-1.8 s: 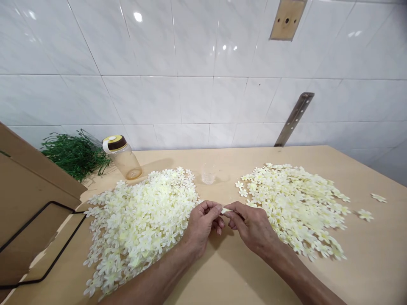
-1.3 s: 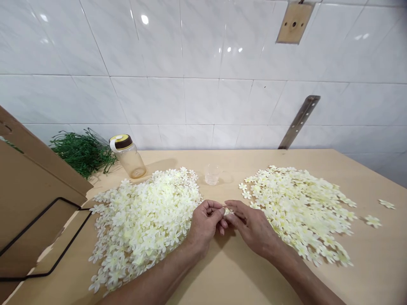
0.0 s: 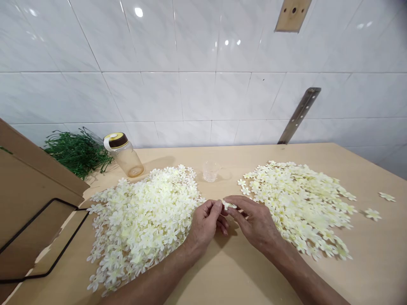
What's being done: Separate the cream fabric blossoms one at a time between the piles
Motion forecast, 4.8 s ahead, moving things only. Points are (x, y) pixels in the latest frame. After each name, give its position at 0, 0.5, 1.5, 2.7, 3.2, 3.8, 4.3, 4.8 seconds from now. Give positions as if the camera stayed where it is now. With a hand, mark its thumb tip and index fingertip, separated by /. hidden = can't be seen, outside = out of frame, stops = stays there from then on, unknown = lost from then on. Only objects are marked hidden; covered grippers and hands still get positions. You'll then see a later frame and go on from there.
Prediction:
right hand: (232, 208)/(225, 202) (230, 212)/(226, 204) (230, 210)/(228, 211) (235, 208)/(229, 208) (236, 207)/(230, 210) (236, 208)/(230, 209) (236, 207)/(230, 209) (232, 208)/(228, 205)

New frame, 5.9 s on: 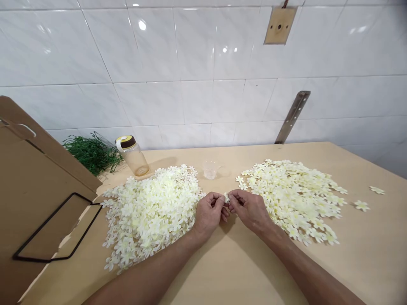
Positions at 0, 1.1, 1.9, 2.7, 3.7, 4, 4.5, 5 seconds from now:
cream fabric blossom: hidden hidden hidden hidden hidden hidden (235, 192) (218, 186)
right hand: (231, 197)/(227, 201) (230, 195)/(229, 201) (243, 185)/(243, 193) (227, 196)/(227, 195) (233, 197)/(230, 202) (233, 198)/(230, 201) (238, 192)/(238, 200) (221, 185)/(224, 194)

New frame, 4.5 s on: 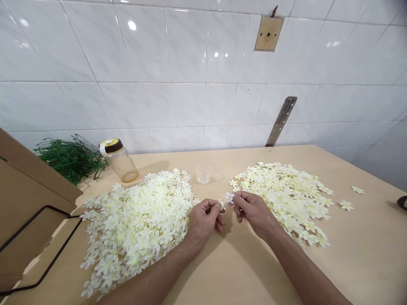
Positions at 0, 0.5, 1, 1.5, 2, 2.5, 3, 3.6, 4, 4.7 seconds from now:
cream fabric blossom: (230, 197) (212, 192) hidden hidden hidden hidden hidden hidden hidden hidden
cream fabric blossom: hidden hidden hidden hidden hidden hidden hidden (227, 197) (203, 190) hidden
right hand: (232, 198)/(232, 206) (215, 191)/(218, 201) (219, 191)/(220, 191) (225, 203)/(223, 205) (226, 203)/(224, 209) (227, 203)/(225, 209) (226, 203)/(226, 208) (228, 195)/(233, 206) (206, 190)/(207, 196) (223, 203)/(222, 207)

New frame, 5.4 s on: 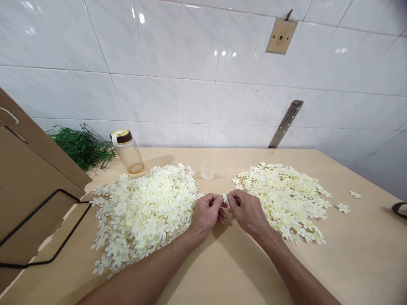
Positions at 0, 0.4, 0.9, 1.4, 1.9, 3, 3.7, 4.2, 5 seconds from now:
right hand: (230, 198)/(230, 205) (230, 198)/(229, 205) (234, 196)/(234, 203) (232, 199)/(230, 205) (234, 197)/(234, 204) (233, 199)/(232, 205) (232, 199)/(232, 206) (230, 199)/(227, 204) (238, 196)/(238, 201)

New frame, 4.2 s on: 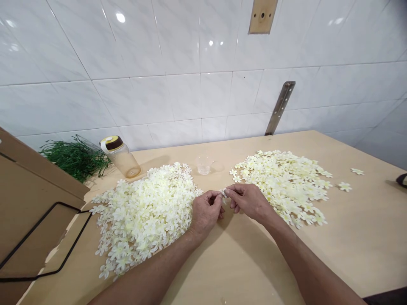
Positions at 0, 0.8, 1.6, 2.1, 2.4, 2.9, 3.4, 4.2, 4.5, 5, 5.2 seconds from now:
cream fabric blossom: hidden hidden hidden (227, 191) (207, 179) hidden hidden hidden hidden hidden hidden
left hand: (222, 195)/(224, 199) (221, 195)/(223, 198) (221, 195)/(224, 200) (221, 195)/(224, 197) (222, 198)/(223, 198) (220, 193)/(220, 192) (222, 192)/(220, 192) (222, 192)/(222, 196) stops
right hand: (226, 192)/(225, 197) (234, 188)/(235, 193) (222, 179)/(219, 171) (231, 187)/(233, 194) (213, 178)/(210, 181) (225, 194)/(228, 197) (229, 194)/(227, 198) (226, 192)/(225, 195) (225, 193)/(225, 197) (230, 194)/(227, 200) (230, 194)/(227, 199)

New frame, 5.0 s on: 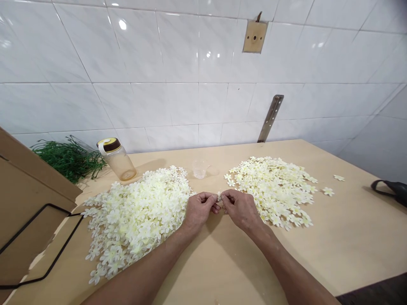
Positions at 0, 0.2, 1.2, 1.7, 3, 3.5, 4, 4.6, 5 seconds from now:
right hand: (225, 197)/(221, 203) (225, 197)/(221, 201) (219, 191)/(215, 185) (222, 196)/(220, 198) (227, 194)/(224, 197) (229, 188)/(230, 196) (214, 193)/(212, 188) (223, 197)/(222, 203) (226, 196)/(224, 203)

